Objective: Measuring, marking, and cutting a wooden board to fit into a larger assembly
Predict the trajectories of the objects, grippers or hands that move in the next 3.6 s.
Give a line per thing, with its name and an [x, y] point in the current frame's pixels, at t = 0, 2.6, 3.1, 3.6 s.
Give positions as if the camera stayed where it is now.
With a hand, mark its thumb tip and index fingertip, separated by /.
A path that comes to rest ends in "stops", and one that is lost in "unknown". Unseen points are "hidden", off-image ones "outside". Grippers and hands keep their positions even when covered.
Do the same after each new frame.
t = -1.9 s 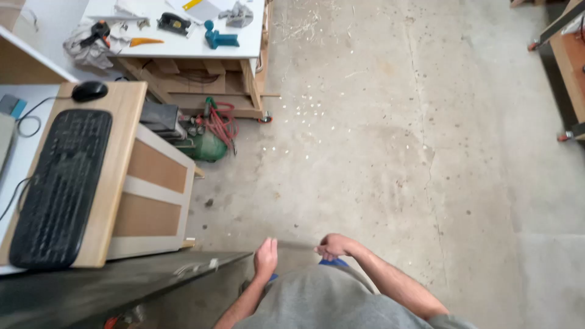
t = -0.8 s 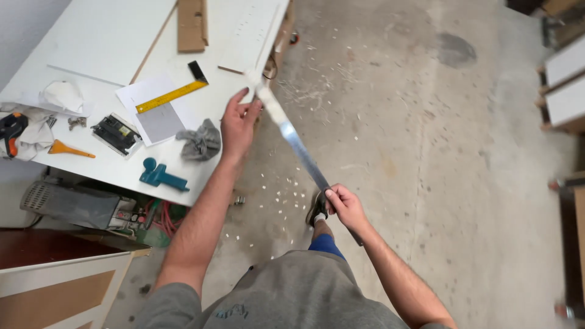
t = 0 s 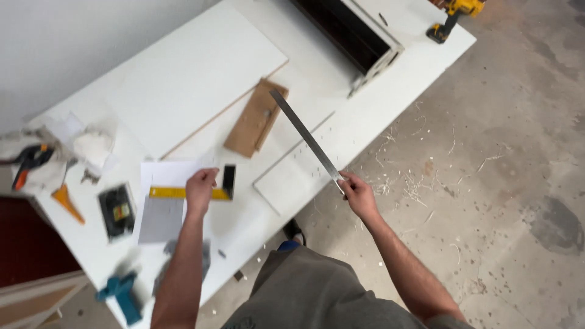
long steel ruler: [309, 140] [264, 46] stops
right hand: [341, 182]/[341, 174] [288, 63]/[289, 59] stops

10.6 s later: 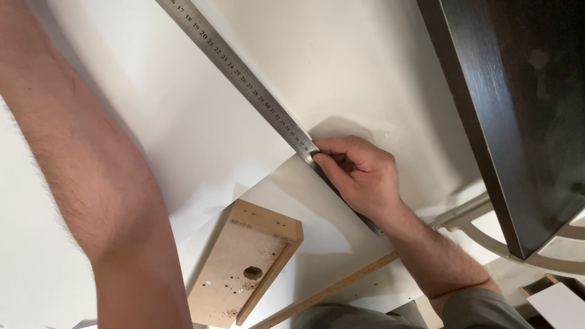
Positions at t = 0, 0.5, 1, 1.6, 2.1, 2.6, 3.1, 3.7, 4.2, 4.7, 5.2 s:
long steel ruler: [256, 93] [251, 89] [284, 87] [393, 311] outside outside [371, 296] [381, 313] [379, 309] stops
right hand: [317, 153]/[318, 141] [315, 153]/[313, 142] [338, 156]/[329, 147] [428, 321]/[418, 314] outside outside [437, 289]/[435, 269] [442, 293]/[438, 276] stops

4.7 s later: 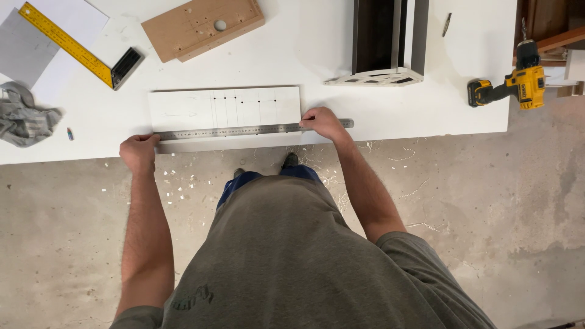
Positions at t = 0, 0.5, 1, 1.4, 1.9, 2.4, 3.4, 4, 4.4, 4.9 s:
long steel ruler: [254, 130] [254, 130] [253, 129] [255, 129] [251, 117] [192, 108] [65, 158] [104, 139] [153, 161] [172, 146]
small white board with drilled holes: [226, 113] [226, 113] [226, 113] [226, 113] [226, 113] [226, 113] [245, 122] [251, 124] [250, 121] [251, 128]
left hand: [158, 138]/[153, 138] [159, 138]/[154, 138] [156, 136]/[151, 136] [156, 134]/[152, 136] [159, 135]/[155, 134] [201, 147]/[207, 142] [101, 188]/[116, 186] [128, 170]/[137, 171] [156, 175]/[154, 187] [167, 152]/[170, 164]
right hand: [297, 124]/[300, 121] [299, 123]/[300, 121] [296, 124]/[300, 122] [291, 126]/[301, 122] [286, 134]/[297, 121] [265, 151]/[268, 142] [284, 120]/[237, 102] [220, 137]/[249, 100] [260, 150]/[227, 126] [232, 158]/[222, 139]

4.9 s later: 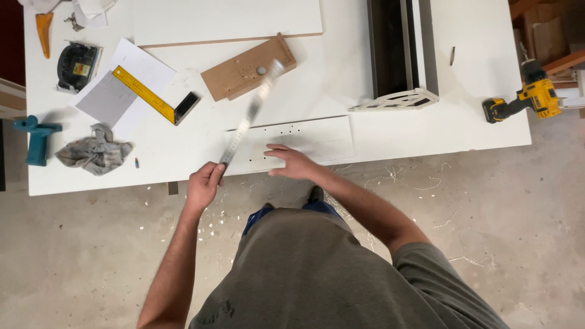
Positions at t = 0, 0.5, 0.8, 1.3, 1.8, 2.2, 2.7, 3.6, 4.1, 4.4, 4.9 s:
long steel ruler: [225, 160] [254, 136] [316, 143] [300, 127] [296, 124] [297, 124] [294, 124] [295, 123] [290, 123] stops
small white board with drilled holes: [289, 145] [287, 143] [284, 145] [271, 142] stops
short blue pencil stub: [137, 163] [137, 163] [137, 163] [137, 163] [137, 163] [137, 163] [137, 163] [137, 163] [136, 161] [191, 158] [288, 151]
left hand: [221, 165]/[222, 176] [274, 161]/[265, 148] [257, 168]/[252, 153] [214, 132]/[205, 135] [212, 132]/[208, 134] [217, 131]/[209, 133] [217, 132]/[209, 132] [213, 133]/[206, 136] [143, 154]/[132, 159] [160, 152]/[156, 155] [287, 147]/[286, 146]
right hand: [274, 172]/[264, 156] [310, 163]/[308, 146] [347, 150]/[342, 139] [330, 124]/[328, 119] [326, 119]/[325, 113] [326, 118]/[325, 113] [327, 118]/[325, 114] [330, 148]/[330, 147] [267, 135]/[266, 135] [231, 144]/[232, 143] [291, 146]/[289, 146]

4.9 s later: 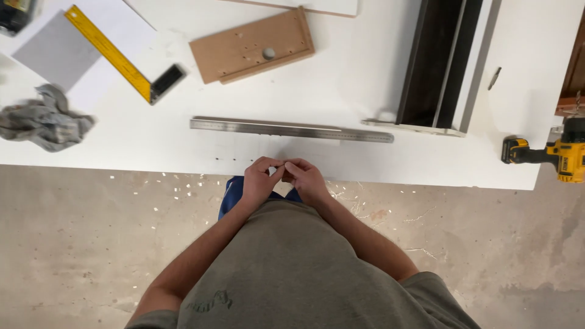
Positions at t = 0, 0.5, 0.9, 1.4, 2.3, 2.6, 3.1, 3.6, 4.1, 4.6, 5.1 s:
long steel ruler: [292, 131] [287, 134] [284, 135] [280, 138] [278, 142] [278, 143] [279, 142] [279, 141] [280, 139] [288, 128] [287, 132]
short blue pencil stub: [283, 165] [333, 155] [329, 140] [326, 136] [321, 127] [320, 127] [320, 126] [320, 125] [320, 124] hidden hidden
left hand: [283, 165]/[282, 164] [197, 123]/[186, 125] [200, 123]/[192, 124] [196, 122]/[192, 122] [184, 134]/[190, 140] [184, 135]/[190, 140] [184, 134]/[190, 137] [185, 133]/[190, 136] [188, 127]/[192, 137] [197, 119]/[188, 122] [260, 143]/[253, 126]
right hand: [288, 164]/[286, 160] [333, 156]/[330, 152] [331, 143]/[330, 137] [329, 140]/[328, 135] [326, 129]/[324, 126] [327, 127]/[324, 125] [326, 127]/[323, 126] [326, 126]/[323, 126] [326, 126]/[322, 125] [363, 137]/[354, 130] [356, 140]/[354, 132]

